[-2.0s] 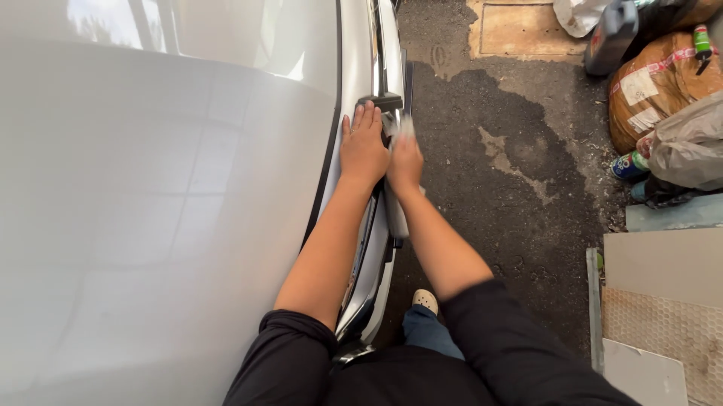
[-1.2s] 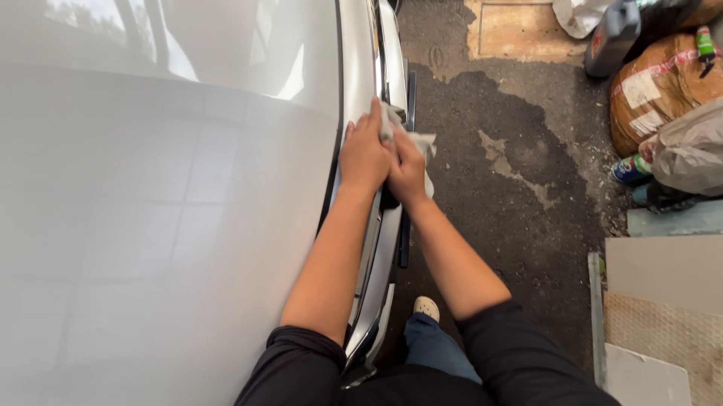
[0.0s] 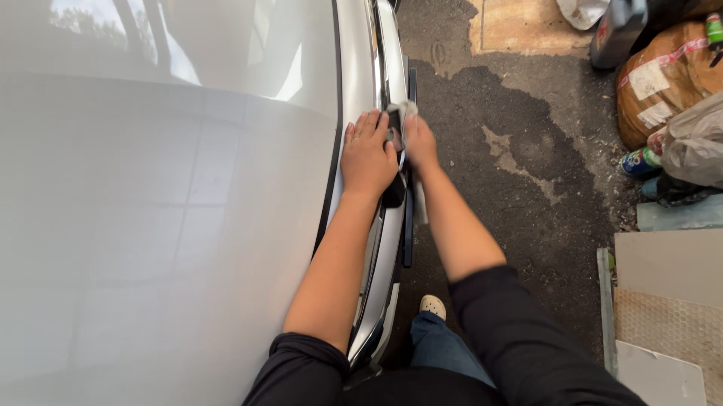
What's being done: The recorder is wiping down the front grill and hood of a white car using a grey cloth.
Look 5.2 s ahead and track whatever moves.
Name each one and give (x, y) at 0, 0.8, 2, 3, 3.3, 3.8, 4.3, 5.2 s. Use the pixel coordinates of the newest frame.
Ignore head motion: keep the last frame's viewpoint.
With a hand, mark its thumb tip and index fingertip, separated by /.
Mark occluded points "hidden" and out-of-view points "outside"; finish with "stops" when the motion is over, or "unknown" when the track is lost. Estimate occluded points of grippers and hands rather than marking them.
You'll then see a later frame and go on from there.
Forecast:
grey cloth: (404, 117) (410, 156) (415, 170) (415, 126) (418, 82) (424, 114) (432, 149) (427, 181)
left hand: (387, 143)/(383, 112) (386, 149)/(384, 118) (387, 148)/(388, 116) (416, 130)/(414, 118) (428, 87)/(430, 73) (432, 88)/(440, 81) (425, 100)/(430, 90) (432, 204)/(431, 198)
right hand: (410, 115)/(400, 119) (417, 157)/(407, 163) (415, 177)/(413, 181) (415, 131)/(410, 123) (413, 88)/(408, 86) (416, 127)/(414, 121) (405, 131)/(418, 111) (400, 217)/(402, 203)

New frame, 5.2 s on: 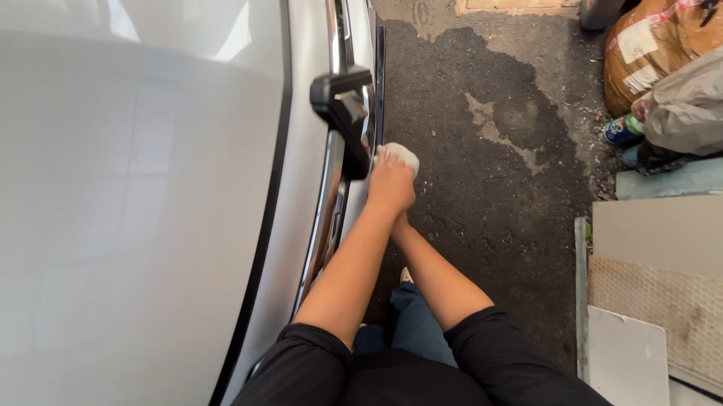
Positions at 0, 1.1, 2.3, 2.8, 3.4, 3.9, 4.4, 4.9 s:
grey cloth: (402, 158) (384, 283) (394, 39) (415, 105) (399, 191) (387, 254) (384, 288) (371, 315)
left hand: (405, 183)/(405, 176) (381, 276)/(368, 266) (417, 91)/(399, 73) (401, 115)/(390, 83) (407, 156)/(403, 124) (391, 231)/(399, 197) (385, 285)/(392, 269) (383, 288)/(380, 273)
right hand: (375, 196)/(378, 181) (393, 312)/(414, 290) (401, 106)/(388, 98) (407, 121)/(393, 115) (378, 170)/(372, 166) (358, 265)/(367, 253) (363, 276)/(367, 266) (371, 311)/(367, 307)

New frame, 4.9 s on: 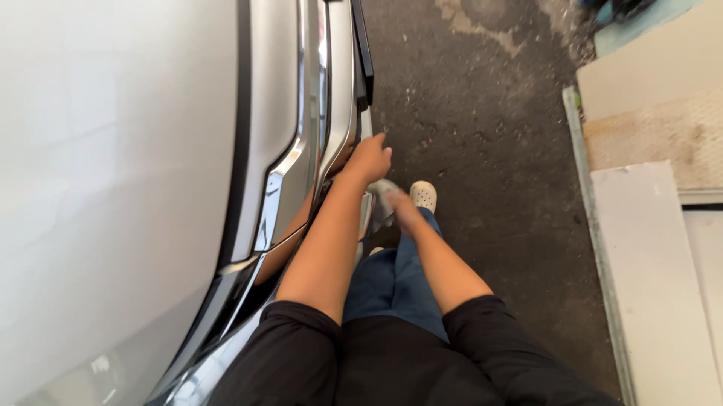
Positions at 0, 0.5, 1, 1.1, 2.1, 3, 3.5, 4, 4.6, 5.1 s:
grey cloth: (382, 201) (393, 166) (377, 107) (368, 112) outside outside outside (252, 151) (246, 197) (246, 156)
left hand: (388, 148)/(382, 137) (366, 136)/(376, 145) (347, 108)/(342, 118) (332, 96)/(357, 106) outside (246, 5)/outside (208, 99)/(198, 76) (189, 191)/(181, 175) (183, 266)/(178, 255) (223, 273)/(204, 259)
right hand: (381, 195)/(376, 195) (441, 119)/(388, 125) (388, 103)/(383, 101) (365, 116)/(360, 108) outside outside outside (263, 165)/(238, 139) (260, 210)/(233, 196) (244, 171)/(231, 138)

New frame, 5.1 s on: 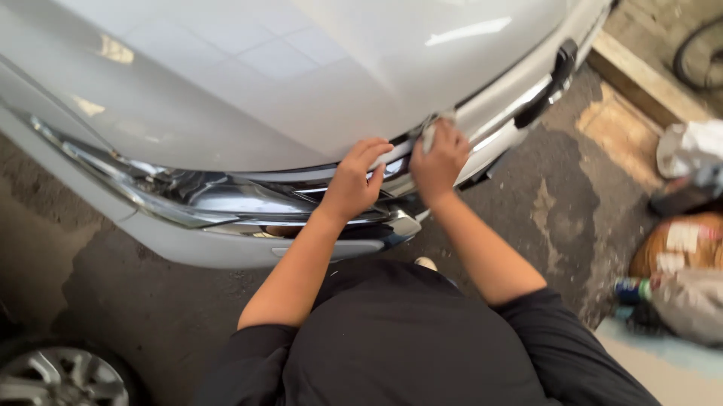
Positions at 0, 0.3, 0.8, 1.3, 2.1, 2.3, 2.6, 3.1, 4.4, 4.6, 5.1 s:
grey cloth: (433, 131) (377, 173) (394, 176) (344, 200) (436, 159) (423, 166) (463, 153) (484, 123) (525, 31) (500, 21) outside
left hand: (381, 162)/(389, 145) (362, 157)/(370, 145) (368, 169)/(365, 163) (292, 229)/(293, 223) (332, 191)/(334, 184) (379, 169)/(384, 164) (419, 152)/(422, 152) (450, 141)/(456, 139) (462, 91)/(468, 77) (471, 68)/(471, 47) (560, 42)/(568, 30)
right hand: (421, 136)/(439, 116) (376, 190)/(374, 162) (416, 173)/(395, 143) (340, 175)/(336, 163) (425, 157)/(425, 141) (418, 168)/(423, 144) (463, 129)/(472, 103) (462, 145)/(449, 124) (498, 26)/(505, 8) (454, 60)/(460, 8) outside

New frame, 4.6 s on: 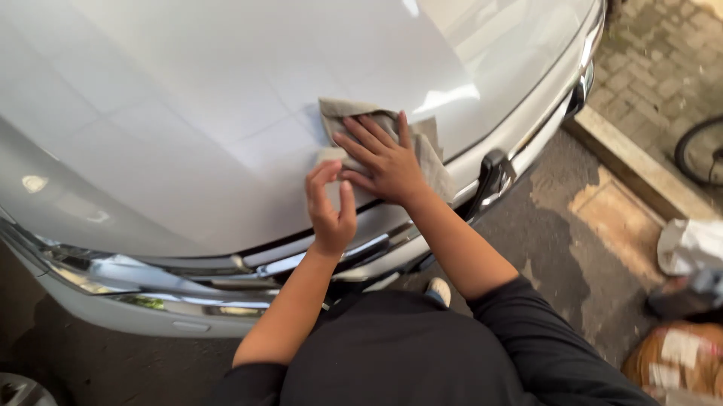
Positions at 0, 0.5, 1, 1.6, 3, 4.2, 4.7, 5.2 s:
grey cloth: (382, 144) (535, 116) (472, 126) (530, 133) (435, 194) (444, 46) outside outside
left hand: (344, 185)/(339, 169) (446, 166)/(451, 157) (471, 152)/(474, 140) (470, 150)/(477, 140) (396, 199)/(404, 197) (436, 74)/(403, 51) outside outside
right hand: (343, 171)/(337, 133) (548, 77)/(551, 66) (459, 151)/(449, 124) (507, 131)/(507, 113) (421, 205)/(417, 197) (437, 67)/(461, 20) outside outside

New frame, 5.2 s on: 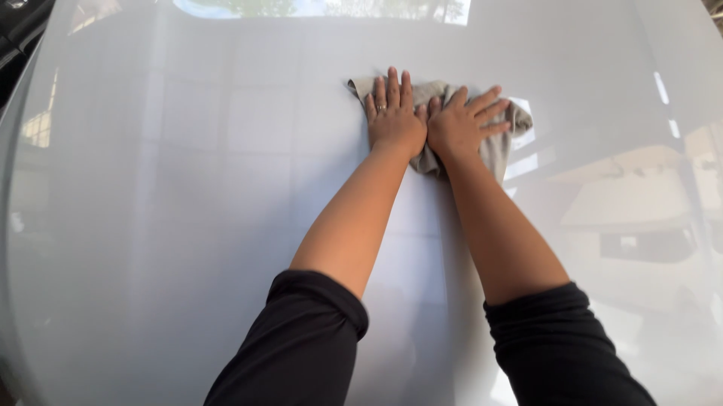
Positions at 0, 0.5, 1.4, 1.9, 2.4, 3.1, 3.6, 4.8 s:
grey cloth: (443, 122) (409, 64) (346, 226) (330, 249) (294, 101) (278, 22) (232, 79) (224, 254)
left hand: (424, 105)/(405, 72) (378, 32)/(355, 5) (337, 275)/(296, 238) (312, 244)/(287, 205) (278, 90)/(258, 67) (259, 11)/outside (206, 101)/(200, 78) (230, 244)/(205, 203)
right hand: (435, 98)/(465, 88) (386, 22)/outside (344, 273)/(363, 227) (320, 249)/(360, 207) (284, 89)/(322, 66) (263, 9)/outside (213, 103)/(219, 82) (221, 248)/(224, 223)

